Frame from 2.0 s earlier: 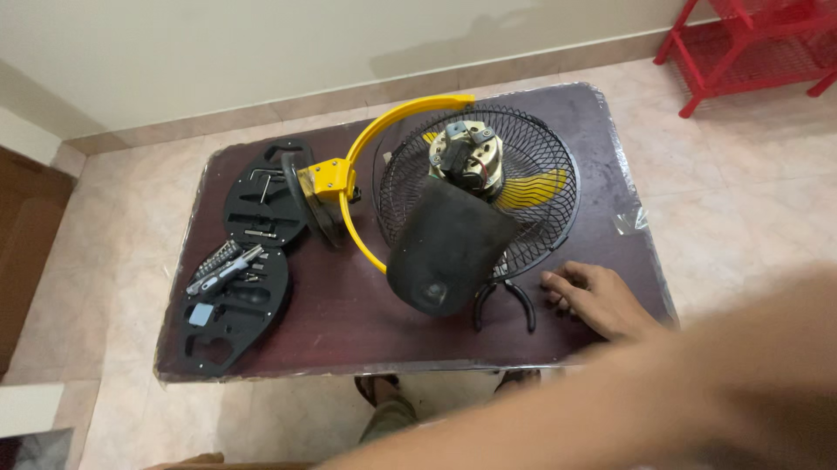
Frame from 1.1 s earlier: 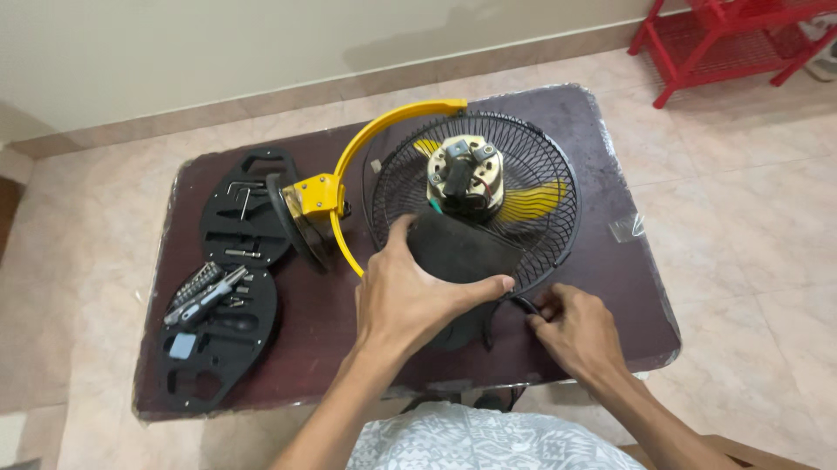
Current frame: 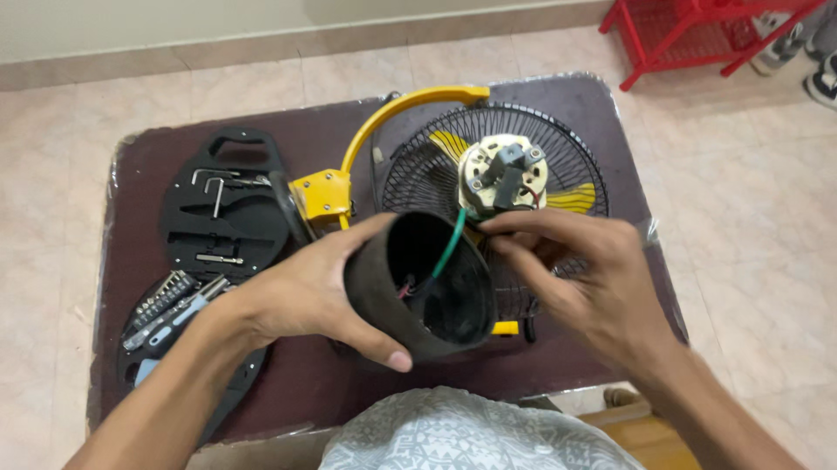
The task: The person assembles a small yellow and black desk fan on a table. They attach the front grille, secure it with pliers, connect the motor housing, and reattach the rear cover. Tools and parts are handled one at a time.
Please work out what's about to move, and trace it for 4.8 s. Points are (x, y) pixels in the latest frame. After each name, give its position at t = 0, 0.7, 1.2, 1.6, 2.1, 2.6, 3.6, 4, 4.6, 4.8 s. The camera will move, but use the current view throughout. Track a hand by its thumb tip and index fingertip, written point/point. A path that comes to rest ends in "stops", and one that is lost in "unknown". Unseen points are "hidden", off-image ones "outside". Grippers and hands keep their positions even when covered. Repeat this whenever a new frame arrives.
black plastic motor cover: (421, 285) (407, 257) (409, 214) (422, 211) (419, 177) (458, 150) (447, 153) (393, 149) (405, 186) (405, 186)
rotary speed switch with green wire: (408, 287) (441, 288) (499, 184) (549, 138) (565, 128) (583, 134) (578, 140) (573, 139) (573, 143) (571, 148)
left hand: (397, 367)/(420, 234) (402, 348)/(406, 196) (422, 302)/(410, 167) (424, 291)/(407, 154) (429, 254)/(388, 120) (501, 168)/(482, 147) (453, 159)/(442, 161) (492, 179)/(487, 180) (384, 159)/(380, 172) (333, 148)/(304, 115)
right hand: (499, 252)/(483, 225) (486, 231)/(473, 220) (531, 176)/(513, 179) (553, 173)/(540, 177) (551, 167)/(531, 171) (554, 172)/(532, 175) (551, 172)/(531, 179) (553, 171)/(532, 178) (554, 171)/(533, 179) (550, 177)/(527, 182)

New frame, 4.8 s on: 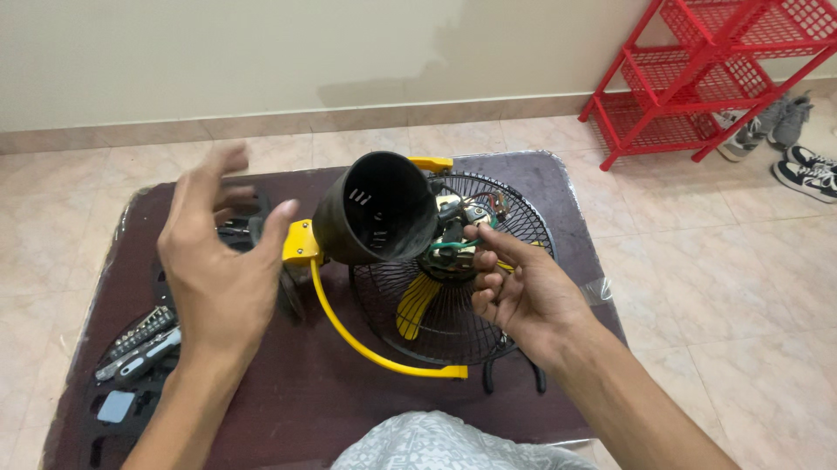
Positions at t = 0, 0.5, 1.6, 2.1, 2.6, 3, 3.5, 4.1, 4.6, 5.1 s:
rotary speed switch with green wire: (497, 205) (498, 199) (460, 218) (462, 222) (459, 224) (457, 224) (456, 223) (451, 219) (449, 220) (445, 225)
left hand: (290, 200)/(269, 174) (495, 224)/(463, 200) (447, 225)/(453, 196) (448, 228)/(457, 199) (447, 229)/(456, 203) (448, 232)/(457, 204) (443, 230)/(456, 204) (438, 223)/(448, 194) (435, 224)/(447, 194) (434, 232)/(444, 200)
right hand: (486, 230)/(470, 234) (493, 244)/(465, 247) (491, 230)/(481, 231) (489, 228)/(480, 252) (479, 237)/(478, 233) (475, 239)/(477, 238) (473, 226)/(466, 242) (494, 224)/(473, 249) (478, 236)/(476, 238) (477, 235)/(465, 253)

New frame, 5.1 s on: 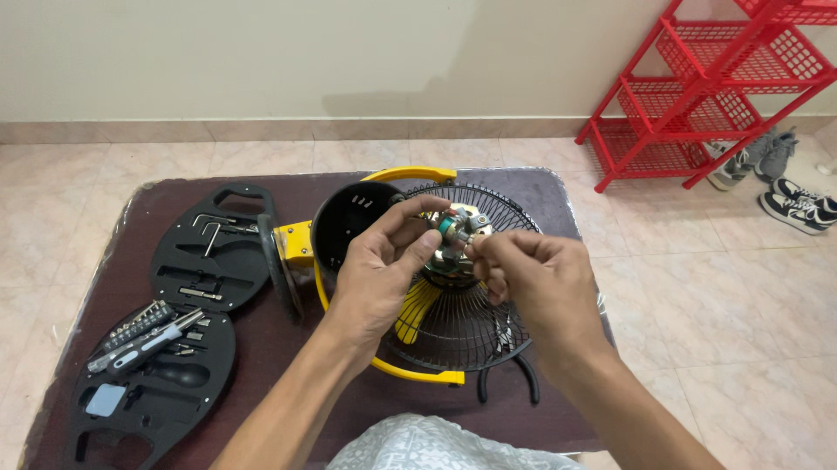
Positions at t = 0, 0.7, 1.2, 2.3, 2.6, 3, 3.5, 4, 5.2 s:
rotary speed switch with green wire: (451, 230) (452, 234) (452, 236) (459, 242) (460, 242) (460, 243) (444, 228) (387, 230) (416, 231)
left hand: (441, 236)/(451, 206) (438, 238)/(450, 212) (442, 240)/(451, 213) (446, 246)/(459, 221) (446, 243)/(459, 217) (452, 249)/(460, 218) (462, 270)/(429, 197) (388, 245)/(385, 204) (413, 247)/(425, 204)
right hand: (482, 240)/(469, 257) (468, 254)/(482, 259) (473, 255)/(477, 267) (480, 260)/(490, 273) (488, 258)/(491, 271) (493, 255)/(479, 277) (503, 232)/(493, 259) (615, 267)/(601, 284) (451, 244)/(437, 272)

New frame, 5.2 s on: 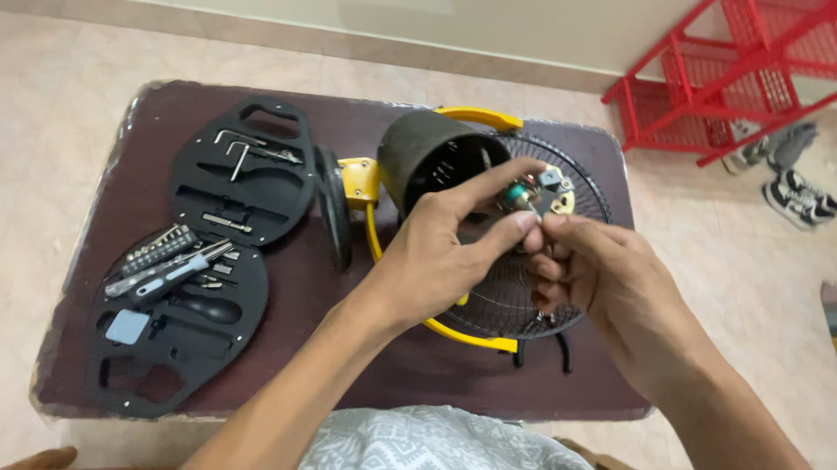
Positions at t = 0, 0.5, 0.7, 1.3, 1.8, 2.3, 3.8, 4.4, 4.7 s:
rotary speed switch with green wire: (521, 197) (512, 197) (508, 198) (510, 205) (514, 206) (510, 214) (489, 236) (506, 245) (501, 245)
black-handled pliers: (544, 334) (544, 334) (544, 334) (544, 334) (544, 334) (544, 334) (521, 327) (521, 330) (512, 319)
left hand: (526, 217)/(539, 168) (510, 206)/(526, 174) (511, 204)/(527, 171) (509, 212)/(530, 180) (517, 217)/(534, 183) (510, 216)/(533, 191) (513, 243)/(485, 213) (529, 248)/(498, 226) (522, 246)/(494, 226)
right hand: (556, 218)/(532, 246) (537, 213)/(522, 250) (538, 207)/(533, 236) (532, 224)/(516, 254) (529, 235)/(519, 238) (529, 235)/(509, 267) (526, 305)/(559, 279) (533, 299)/(570, 274) (527, 292)/(550, 283)

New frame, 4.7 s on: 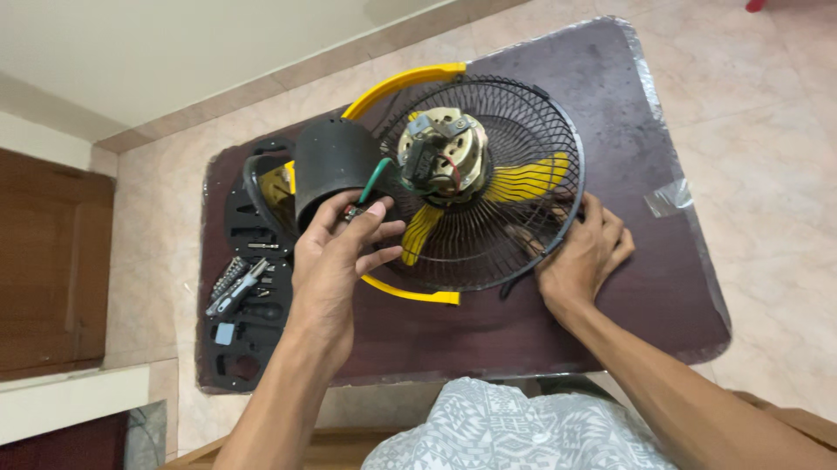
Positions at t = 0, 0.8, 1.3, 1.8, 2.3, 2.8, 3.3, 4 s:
rotary speed switch with green wire: (352, 214) (325, 227) (325, 227) (325, 227) (325, 227) (325, 227) (325, 227) (297, 180)
black-handled pliers: (527, 261) (445, 285) stops
left hand: (376, 207)/(376, 191) (334, 266)/(318, 235) (221, 310)/(229, 295) (209, 300)/(221, 288) (201, 254)/(224, 245) (250, 250)/(269, 242) (271, 217)/(277, 198) (270, 149)/(283, 104)
right hand: (523, 230)/(552, 212) (413, 257)/(416, 233) (202, 285)/(201, 275) (213, 304)/(222, 299) (188, 221)/(211, 232) (232, 265)/(248, 282) (378, 221)/(385, 221) (296, 192)/(326, 176)

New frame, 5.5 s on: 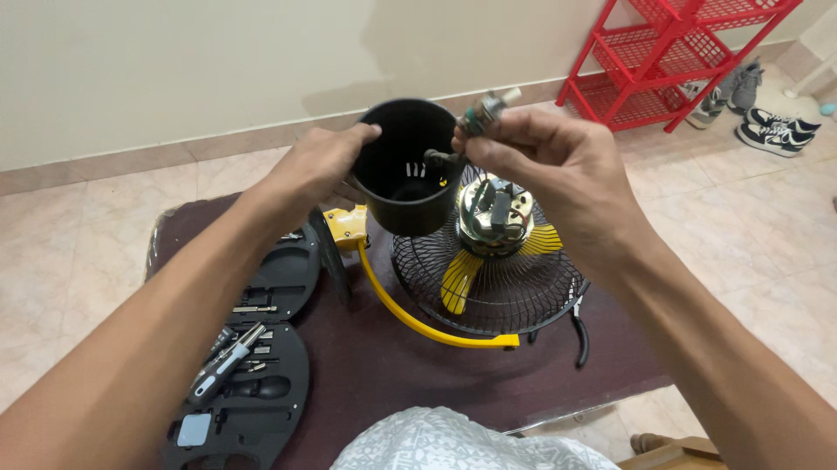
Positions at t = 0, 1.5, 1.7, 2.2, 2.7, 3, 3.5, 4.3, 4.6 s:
black plastic motor cover: (408, 166) (414, 217) (415, 215) (420, 215) (423, 219) (425, 221) (433, 211) (424, 151) (434, 131)
rotary speed switch with green wire: (484, 114) (408, 228) (407, 232) hidden hidden hidden hidden hidden hidden
left hand: (369, 129)/(374, 163) (412, 171)/(412, 212) (411, 168)/(413, 208) (417, 170)/(417, 204) (376, 169)/(385, 191) (383, 177)/(382, 184) (389, 157)/(390, 155) (380, 77)/(387, 73) (403, 51)/(406, 48)
right hand: (481, 153)/(467, 137) (426, 223)/(436, 212) (423, 224)/(432, 213) (415, 225)/(423, 208) (426, 209)/(425, 221) (437, 197)/(420, 212) (436, 187)/(422, 174) (440, 220)/(433, 173) (537, 262)/(526, 229)

